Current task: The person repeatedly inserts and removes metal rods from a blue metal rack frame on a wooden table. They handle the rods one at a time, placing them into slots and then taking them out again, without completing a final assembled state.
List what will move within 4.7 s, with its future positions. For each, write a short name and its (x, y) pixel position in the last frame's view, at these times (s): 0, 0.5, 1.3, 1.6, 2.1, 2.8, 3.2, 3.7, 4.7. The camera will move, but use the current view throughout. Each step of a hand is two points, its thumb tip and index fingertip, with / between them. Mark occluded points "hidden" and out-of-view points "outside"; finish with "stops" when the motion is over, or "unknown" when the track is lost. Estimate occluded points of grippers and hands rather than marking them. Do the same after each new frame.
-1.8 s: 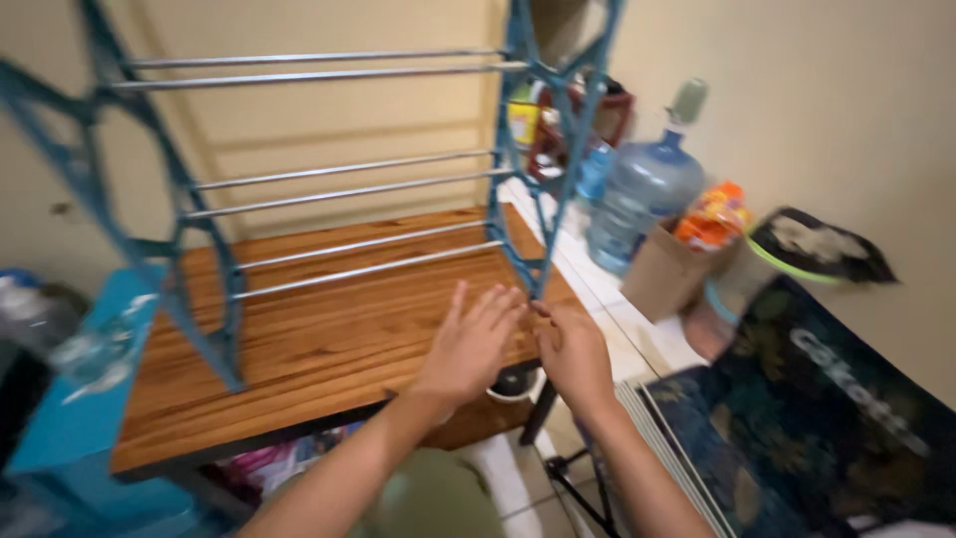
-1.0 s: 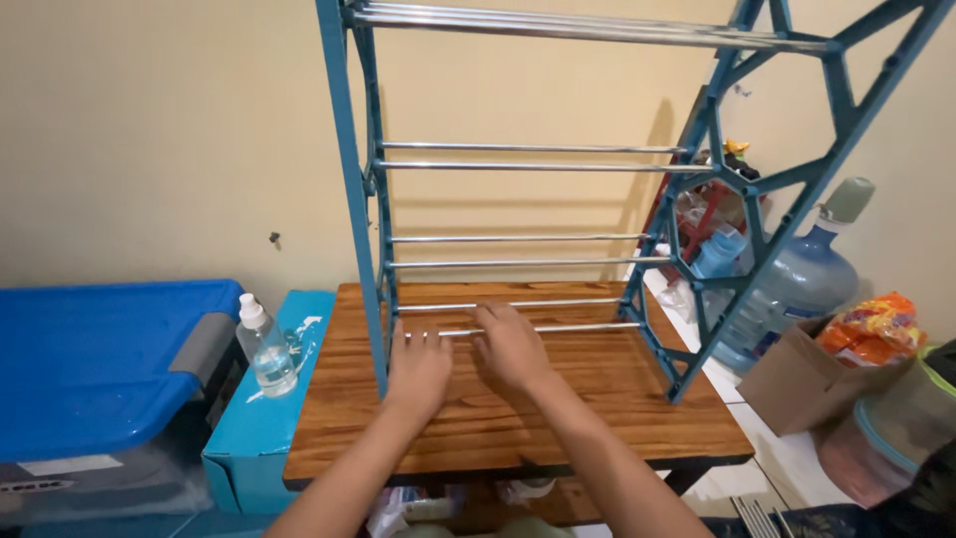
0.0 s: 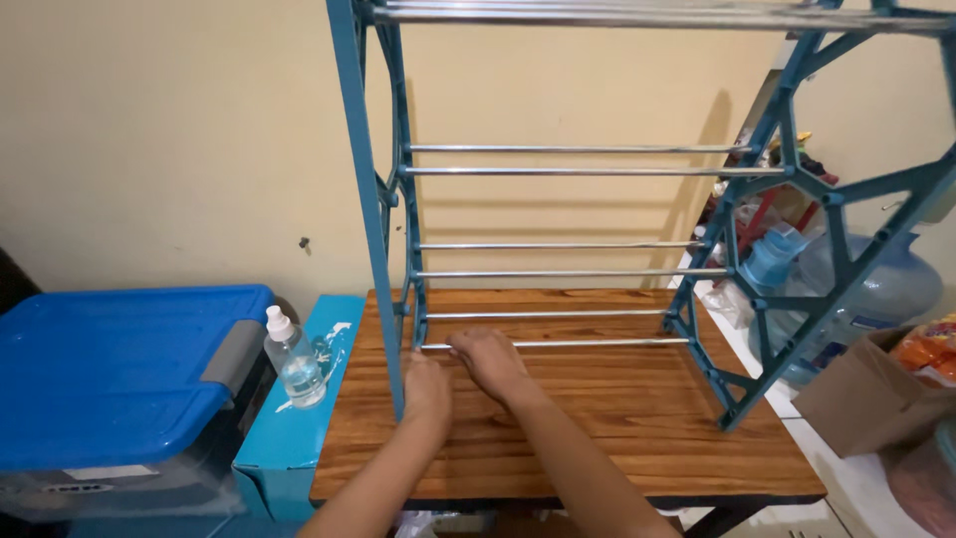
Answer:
silver metal rod: (553, 344) (559, 347) (547, 346) (551, 346) (542, 348) (542, 348) (543, 345) (520, 338) (560, 382)
left hand: (432, 376)/(424, 373) (436, 360)/(426, 351) (553, 358)/(557, 346) (629, 345)/(632, 339) (654, 340)/(653, 341) (664, 343)/(653, 339) (653, 334)/(652, 336) (638, 332)/(629, 336) (720, 508)/(724, 494)
right hand: (453, 351)/(454, 349) (459, 359)/(455, 352) (639, 329)/(640, 322) (700, 333)/(692, 314) (697, 338)/(681, 311) (684, 344)/(690, 327) (688, 344)/(689, 327) (682, 331)/(686, 327) (605, 411)/(587, 406)

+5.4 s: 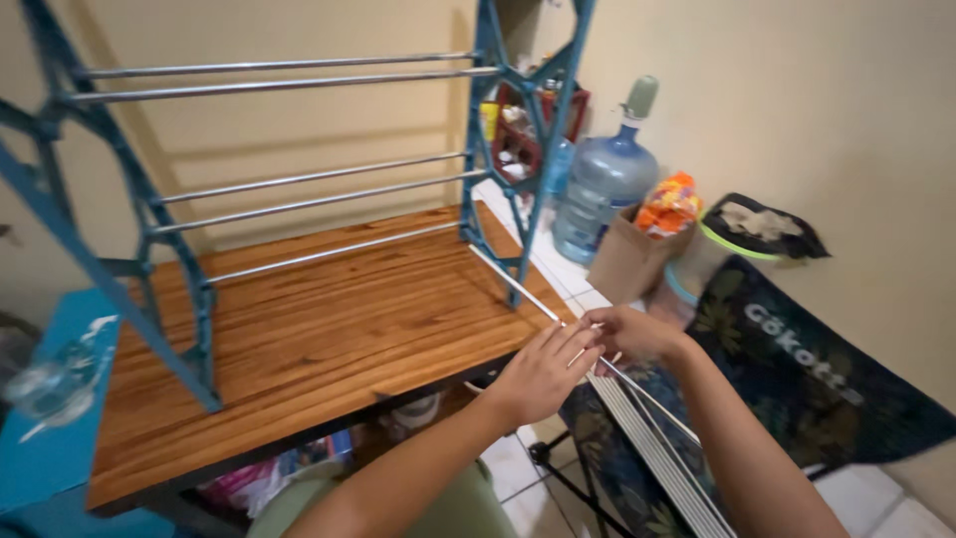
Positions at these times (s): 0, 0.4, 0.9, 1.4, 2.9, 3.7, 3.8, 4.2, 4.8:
silver metal rod: (580, 338) (680, 398) (687, 446) (689, 451) hidden hidden hidden hidden hidden
silver metal rod: (291, 84) (291, 84) (291, 84) (291, 84) (291, 84) (324, 99) (323, 98) (324, 100) (326, 110)
left hand: (576, 374)/(600, 347) (661, 432)/(689, 397) (631, 467)/(655, 432) (626, 479)/(642, 445) (138, 198)/(142, 175) (12, 110)/(20, 104) (3, 106)/(15, 106) outside outside
right hand: (596, 351)/(575, 337) (693, 413)/(675, 399) (654, 454)/(653, 449) (652, 455)/(649, 445) (240, 195)/(224, 167) (68, 112)/(72, 119) (68, 111)/(64, 119) (39, 114)/(52, 111) (97, 146)/(84, 144)

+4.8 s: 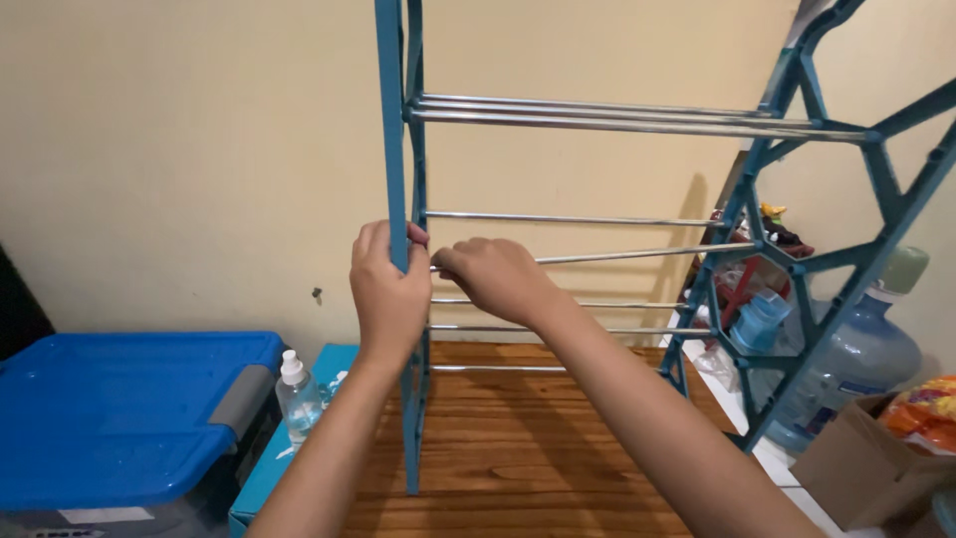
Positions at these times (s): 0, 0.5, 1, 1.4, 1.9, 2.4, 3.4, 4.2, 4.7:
silver metal rod: (592, 257) (593, 251) (573, 247) (581, 248) (573, 244) (574, 246) (588, 313) (579, 335) (634, 357)
left hand: (419, 242)/(416, 236) (466, 268)/(421, 235) (670, 267)/(680, 246) (674, 245)/(682, 242) (699, 255)/(672, 254) (700, 245)/(694, 244) (714, 365)/(700, 358) (632, 373)/(631, 365) (699, 400)/(700, 399)
right hand: (447, 272)/(439, 268) (537, 264)/(529, 231) (718, 252)/(716, 232) (766, 249)/(760, 244) (763, 252)/(756, 245) (770, 253)/(757, 247) (685, 280)/(681, 273) (677, 366)/(674, 392) (724, 420)/(719, 420)

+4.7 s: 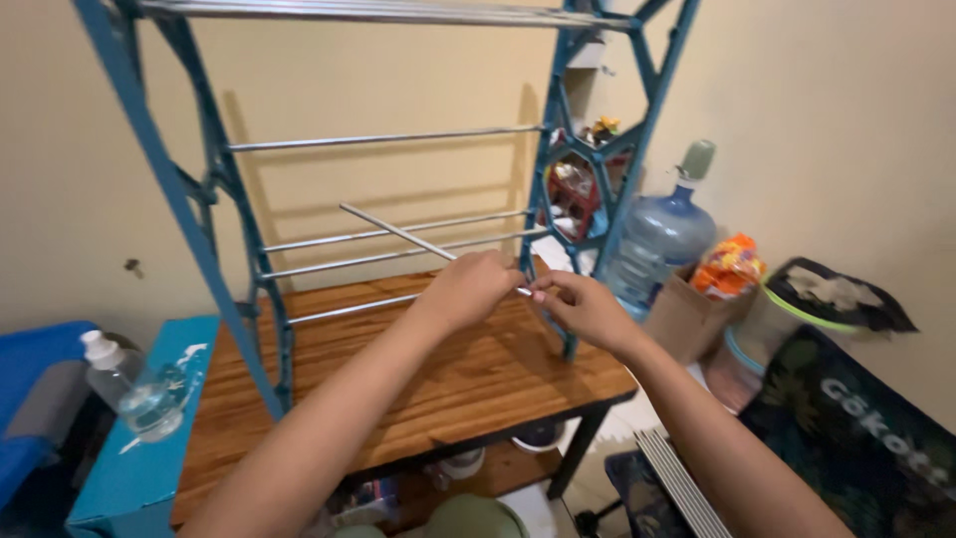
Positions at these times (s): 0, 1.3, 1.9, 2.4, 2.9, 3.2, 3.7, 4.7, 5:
silver metal rod: (460, 262) (756, 487) outside hidden hidden hidden hidden hidden hidden
silver metal rod: (406, 254) (406, 254) (406, 254) (406, 254) (406, 254) (406, 254) (406, 254) (428, 257) (429, 255)
left hand: (513, 285)/(516, 284) (776, 518)/(791, 501) outside outside/(731, 526) (631, 444)/(655, 404) (522, 383)/(535, 335) (338, 313)/(326, 268) (281, 309)/(269, 295) (282, 318)/(270, 294)
right hand: (537, 297)/(535, 299) (786, 525)/(790, 522) outside outside/(743, 531) (662, 439)/(691, 393) (560, 390)/(575, 333) (387, 316)/(375, 265) (268, 280)/(276, 278) (260, 281)/(263, 274)

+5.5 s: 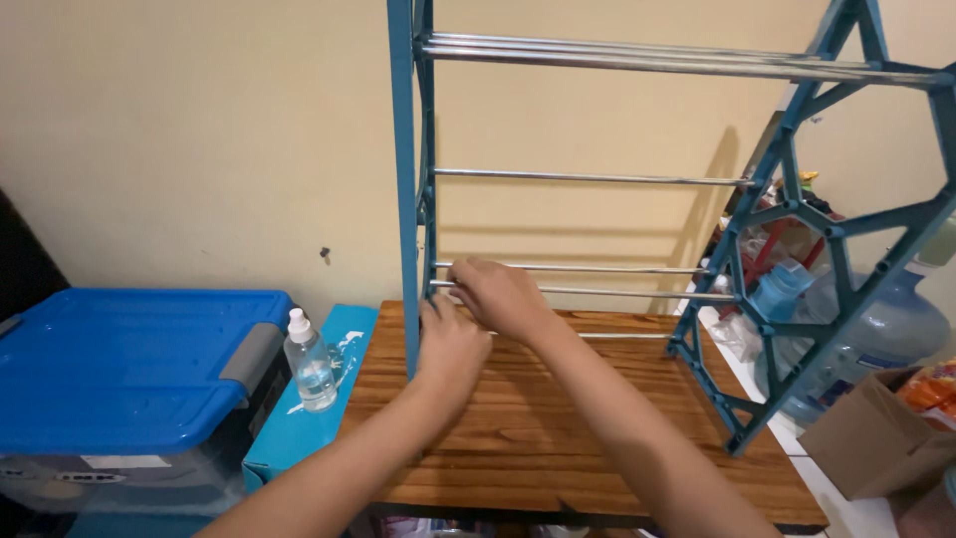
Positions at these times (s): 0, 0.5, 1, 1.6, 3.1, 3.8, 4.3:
silver metal rod: (583, 291) (574, 298) (577, 299) (569, 310) (549, 375) (749, 462) outside
left hand: (467, 341)/(458, 324) (610, 314)/(611, 296) (666, 295)/(670, 287) (662, 302)/(660, 304) (667, 452)/(673, 446) (741, 494)/(778, 451) outside
right hand: (455, 289)/(459, 279) (623, 314)/(617, 296) (754, 294)/(742, 288) (753, 293)/(730, 274) (585, 403)/(577, 398) (772, 473)/(765, 472) outside

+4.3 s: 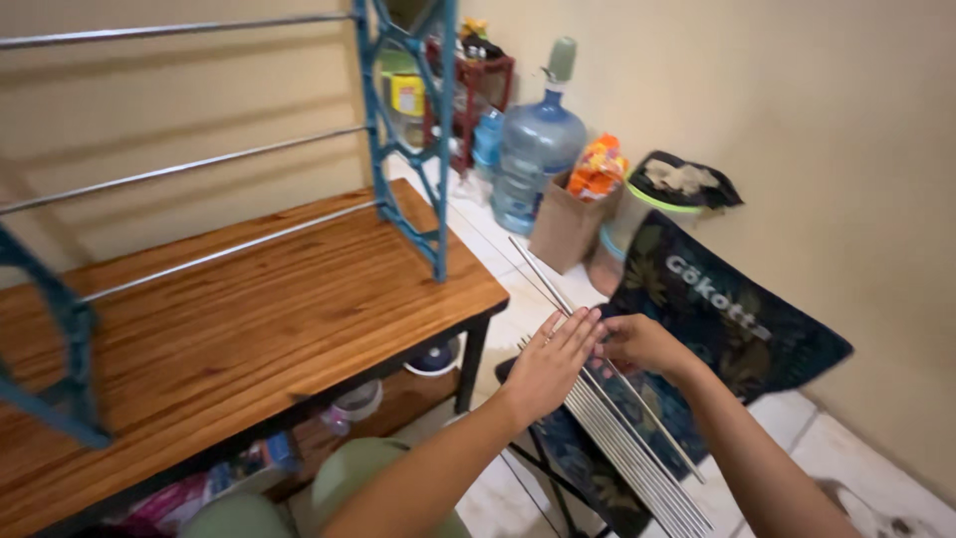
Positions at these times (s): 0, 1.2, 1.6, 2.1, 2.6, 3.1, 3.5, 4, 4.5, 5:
silver metal rod: (602, 354) (625, 403) hidden hidden hidden hidden hidden hidden hidden hidden
left hand: (572, 364)/(596, 321) (565, 419)/(572, 391) (540, 380)/(546, 338) (364, 321)/(361, 261) (115, 199)/(86, 107) outside outside outside outside outside
right hand: (597, 349)/(594, 347) (584, 397)/(581, 398) (551, 374)/(557, 327) (379, 313)/(375, 244) (146, 187)/(102, 95) outside outside outside outside outside

